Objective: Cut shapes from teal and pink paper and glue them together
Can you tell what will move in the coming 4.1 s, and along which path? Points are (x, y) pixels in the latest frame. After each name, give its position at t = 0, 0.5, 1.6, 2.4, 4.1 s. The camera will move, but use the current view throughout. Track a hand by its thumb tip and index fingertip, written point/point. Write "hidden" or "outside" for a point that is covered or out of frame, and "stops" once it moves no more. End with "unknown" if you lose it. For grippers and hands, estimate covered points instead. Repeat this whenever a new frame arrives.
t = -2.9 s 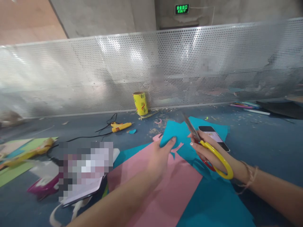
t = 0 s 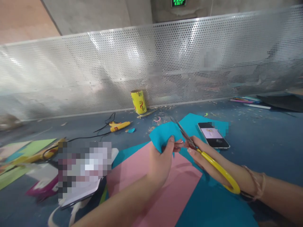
scissors with yellow and red handles: (200, 151) hidden (200, 147) (199, 148) (202, 142)
left hand: (175, 136)/(178, 139) (177, 135)/(179, 136) (173, 135)/(173, 138) (176, 137)/(179, 139) (179, 144)/(181, 144)

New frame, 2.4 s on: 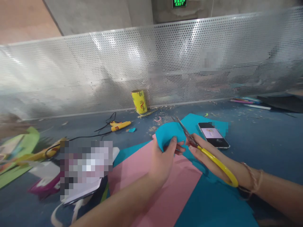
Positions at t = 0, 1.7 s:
scissors with yellow and red handles: (199, 148) (202, 142)
left hand: (177, 136)/(179, 139) (180, 143)/(181, 144)
right hand: (189, 149)/(187, 149) (191, 140)/(189, 143)

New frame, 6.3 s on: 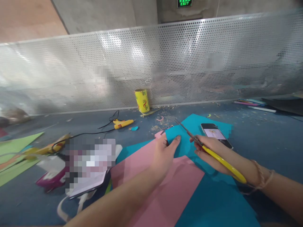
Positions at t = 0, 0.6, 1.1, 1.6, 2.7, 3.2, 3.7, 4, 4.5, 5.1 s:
scissors with yellow and red handles: hidden (204, 147) (207, 145) (205, 145) (207, 143) (209, 143) (211, 144) (210, 144) (208, 145) (211, 144)
small teal paper piece: (177, 136) (177, 135) (177, 135) (178, 136) (180, 137) (182, 139) stops
left hand: (183, 136)/(178, 144) (182, 136)/(179, 146) (181, 136)/(176, 146) (182, 137)/(176, 147) (185, 138)/(179, 147) (187, 140)/(177, 149) (187, 140)/(179, 149) stops

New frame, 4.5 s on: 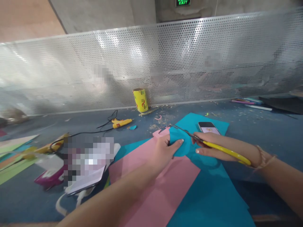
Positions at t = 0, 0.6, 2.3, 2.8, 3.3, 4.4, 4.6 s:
small teal paper piece: (180, 138) (180, 137) (173, 133) (172, 132) (172, 132) (175, 133) (175, 133)
left hand: (185, 140)/(178, 148) (185, 139)/(178, 147) (174, 132)/(175, 140) (174, 131)/(174, 140) (174, 131)/(171, 143) (177, 133)/(173, 144) (177, 133)/(173, 145)

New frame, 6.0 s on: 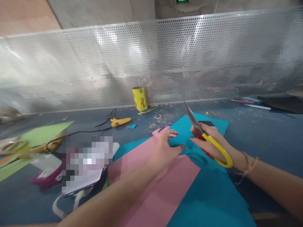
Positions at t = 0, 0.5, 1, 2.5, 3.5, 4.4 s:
scissors with yellow and red handles: (205, 136) (203, 134) (206, 139) (203, 140) (204, 142) (205, 142)
small teal paper piece: (179, 142) (173, 132) (168, 124) (172, 128) stops
left hand: (184, 147)/(179, 136) (177, 132)/(175, 139) (171, 128)/(169, 127) (176, 130)/(176, 133) (173, 130)/(173, 135) (173, 130)/(173, 136)
right hand: (191, 138)/(192, 134) (190, 136)/(190, 134) (192, 144)/(188, 134) (191, 139)/(191, 142) (192, 146)/(189, 143) (192, 143)/(196, 147)

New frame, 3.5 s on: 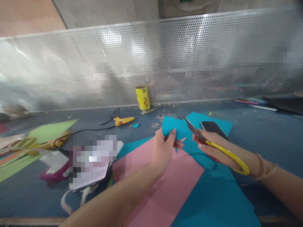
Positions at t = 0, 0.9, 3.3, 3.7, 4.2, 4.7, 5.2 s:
small teal paper piece: (175, 127) (174, 128) (180, 133) (180, 134) stops
left hand: (177, 130)/(176, 135) (177, 130)/(177, 136) (182, 135)/(180, 134) (181, 136)/(179, 138) (178, 130)/(177, 138) stops
right hand: (196, 146)/(193, 143) (196, 143)/(200, 148) (192, 142)/(190, 138) (193, 142)/(193, 142) (193, 142)/(194, 146) (194, 142)/(192, 146) (193, 141)/(198, 147)

